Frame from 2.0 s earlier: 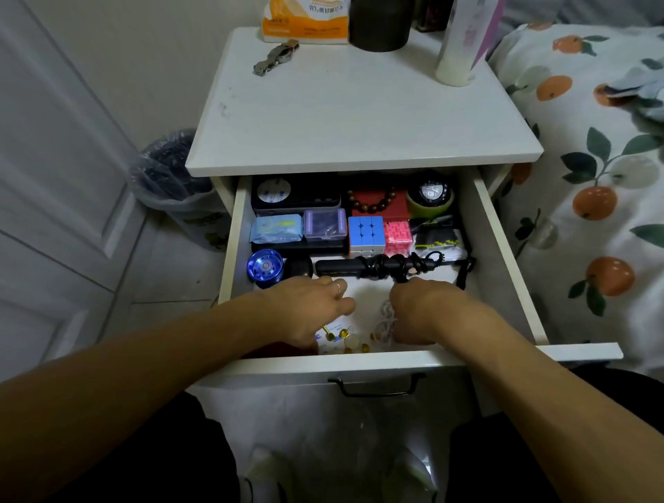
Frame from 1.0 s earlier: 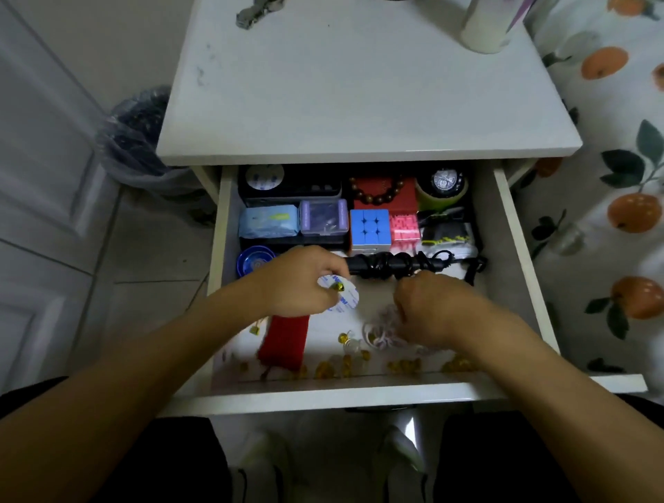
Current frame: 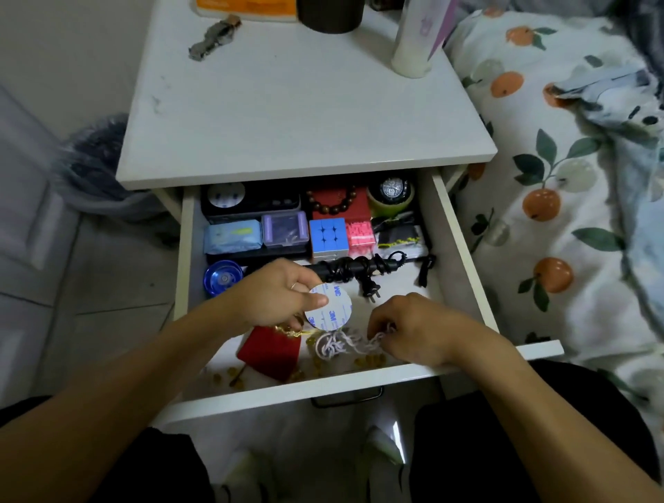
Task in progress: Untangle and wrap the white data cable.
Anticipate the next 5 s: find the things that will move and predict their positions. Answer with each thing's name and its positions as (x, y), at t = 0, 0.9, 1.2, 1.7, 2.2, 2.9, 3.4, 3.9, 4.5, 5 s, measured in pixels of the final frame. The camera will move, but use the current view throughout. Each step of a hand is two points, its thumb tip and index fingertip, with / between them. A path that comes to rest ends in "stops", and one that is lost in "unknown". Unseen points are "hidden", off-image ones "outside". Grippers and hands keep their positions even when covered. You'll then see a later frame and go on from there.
white data cable: (344, 342) (299, 303) (297, 308) (292, 307) (283, 284) (312, 299) (326, 319) (295, 309) (320, 276) (306, 298)
round black disc with white adhesive backing: (328, 307) (225, 192) (225, 197) (222, 197) stops
left hand: (324, 299)/(326, 304) (239, 236)/(232, 193) (255, 246)/(244, 196) (252, 248)/(240, 194) (293, 303)/(294, 259) (303, 309)/(302, 294) (335, 306)/(330, 289) (324, 294)/(314, 285) (319, 287)/(319, 280) (308, 288)/(323, 276)
right hand: (384, 334)/(365, 335) (334, 288)/(320, 292) (329, 293)/(319, 295) (326, 293)/(313, 296) (317, 278)/(306, 283) (327, 299)/(323, 283) (333, 276)/(331, 273) (339, 280)/(331, 286) (321, 292)/(320, 273) (335, 276)/(314, 280)

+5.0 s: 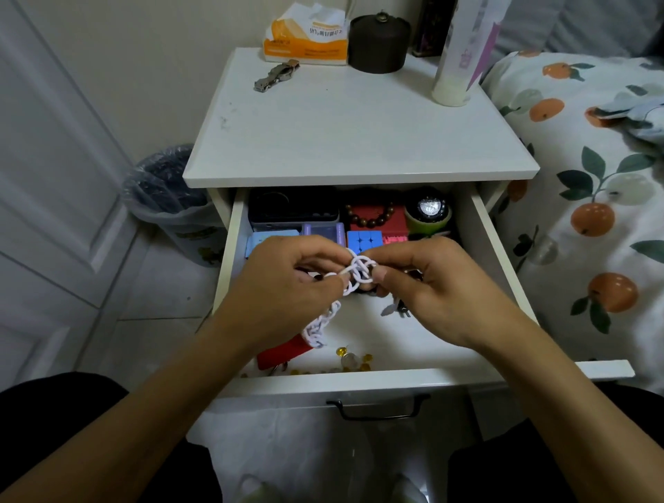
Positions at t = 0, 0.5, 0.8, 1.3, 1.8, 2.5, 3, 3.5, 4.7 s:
white data cable: (344, 285) (341, 321) (335, 313) (338, 326) (357, 311) (343, 305) (334, 311) (322, 313) (347, 308)
left hand: (347, 276)/(364, 260) (338, 260)/(350, 266) (337, 259)/(351, 262) (348, 274)/(356, 277) (333, 260)/(346, 260) (338, 278)/(343, 288) (337, 256)/(343, 271) (336, 260)/(346, 268) (338, 253)/(329, 259)
right hand: (374, 267)/(353, 271) (364, 266)/(367, 266) (355, 269)/(363, 273) (356, 278)/(363, 282) (368, 265)/(372, 268) (361, 283)/(355, 282) (377, 259)/(372, 268) (358, 280)/(354, 285) (382, 251)/(365, 263)

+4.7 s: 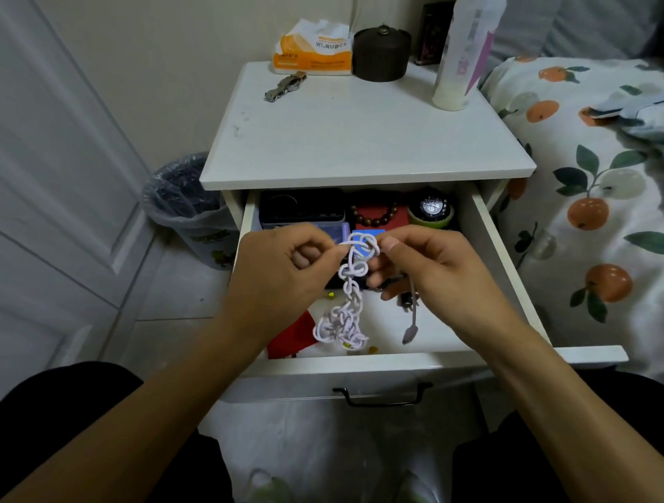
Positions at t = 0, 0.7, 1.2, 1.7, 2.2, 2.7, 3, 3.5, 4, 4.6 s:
white data cable: (351, 296) (360, 274) (365, 263) (365, 259) (357, 262) (354, 249) (343, 274) (353, 262) (354, 273) (360, 286)
left hand: (342, 244)/(334, 250) (354, 247)/(355, 262) (353, 254)/(359, 269) (350, 251)/(355, 264) (342, 261)/(349, 275) (341, 244)/(345, 256) (332, 231)/(344, 247) (331, 235)/(341, 242) (347, 274)/(355, 255) (345, 266)/(350, 266)
right hand: (383, 242)/(367, 254) (371, 268)/(376, 271) (378, 260)/(387, 270) (386, 256)/(385, 261) (380, 256)/(382, 261) (397, 258)/(398, 256) (376, 271)/(375, 277) (375, 257)/(371, 267) (366, 261)/(354, 263) (364, 265)/(370, 274)

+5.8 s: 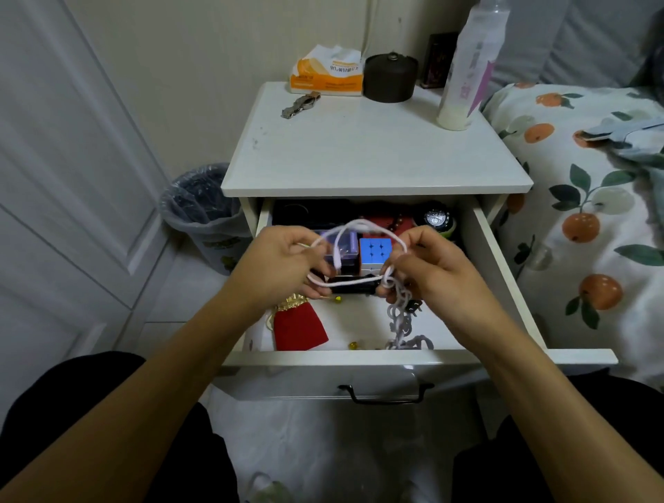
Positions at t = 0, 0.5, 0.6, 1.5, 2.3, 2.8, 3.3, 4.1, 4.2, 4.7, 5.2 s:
white data cable: (394, 296) (395, 298) (394, 295) (362, 297) (384, 301) (381, 292) (366, 299) (366, 282) (346, 282) (373, 277) (378, 267)
left hand: (323, 248)/(333, 247) (334, 273)/(351, 250) (357, 273)/(364, 270) (362, 253)/(374, 265) (371, 265)/(381, 260) (359, 255)/(374, 255) (360, 239)/(353, 261) (335, 240)/(346, 245) (327, 238)/(339, 242) (327, 238)/(332, 244) (330, 231)/(343, 225)
right hand: (395, 255)/(394, 258) (398, 247)/(399, 252) (398, 244)/(400, 250) (392, 259)/(400, 216) (381, 260)/(384, 261) (397, 246)/(399, 250) (386, 256)/(386, 258) (418, 255)/(411, 242) (395, 264)/(401, 269) (458, 224)/(445, 247) (397, 239)/(388, 237)

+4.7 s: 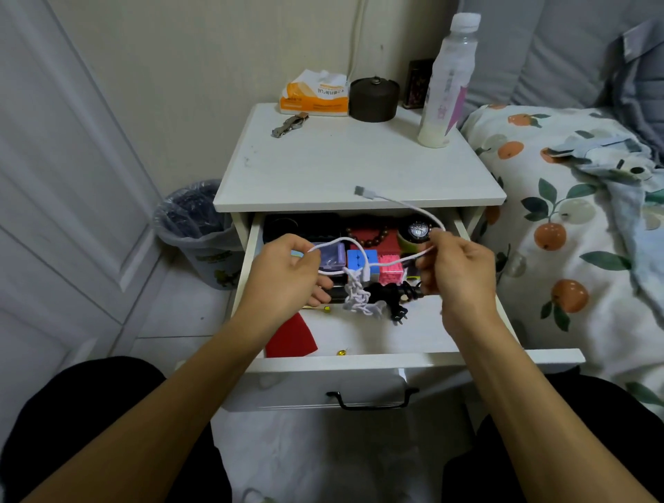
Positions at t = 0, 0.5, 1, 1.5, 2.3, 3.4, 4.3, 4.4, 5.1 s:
white data cable: (358, 285) (361, 275) (381, 296) (377, 291) (398, 296) (393, 301) (381, 291) (387, 286) (372, 285)
left hand: (314, 249)/(319, 254) (316, 242)/(328, 236) (325, 261)/(314, 254) (338, 244)/(336, 260) (375, 250)/(375, 276) (394, 266)/(397, 264) (374, 262)/(381, 266) (385, 269)/(388, 273) (355, 261)/(357, 271)
right hand: (435, 234)/(423, 255) (377, 248)/(369, 247) (389, 250)/(388, 253) (396, 244)/(391, 252) (418, 256)/(412, 254) (395, 268)/(407, 279) (404, 266)/(400, 274) (398, 272)/(392, 272) (419, 271)/(408, 266)

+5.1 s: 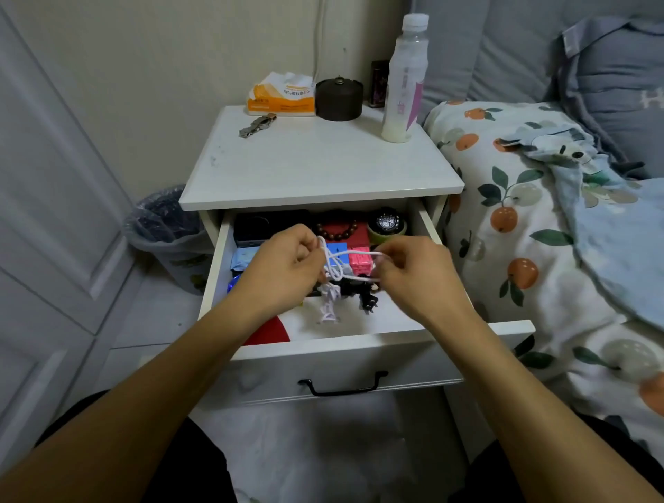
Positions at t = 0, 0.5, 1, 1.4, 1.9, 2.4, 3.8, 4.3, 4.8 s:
white data cable: (334, 272) (337, 265) (307, 280) (303, 282) (313, 276) (319, 276) (286, 318) (281, 301) (292, 295)
left hand: (316, 249)/(318, 258) (320, 243)/(319, 251) (307, 240)/(307, 258) (321, 231)/(314, 248) (325, 266)/(337, 244) (318, 276)/(332, 253) (316, 274)/(322, 282) (315, 258)/(323, 268) (320, 255)/(333, 263)
right hand: (378, 256)/(369, 252) (360, 266)/(361, 282) (358, 248)/(352, 249) (320, 276)/(325, 260) (372, 231)/(363, 238) (355, 256)/(366, 268) (334, 277)/(325, 267) (350, 252)/(342, 251) (366, 237)/(358, 235)

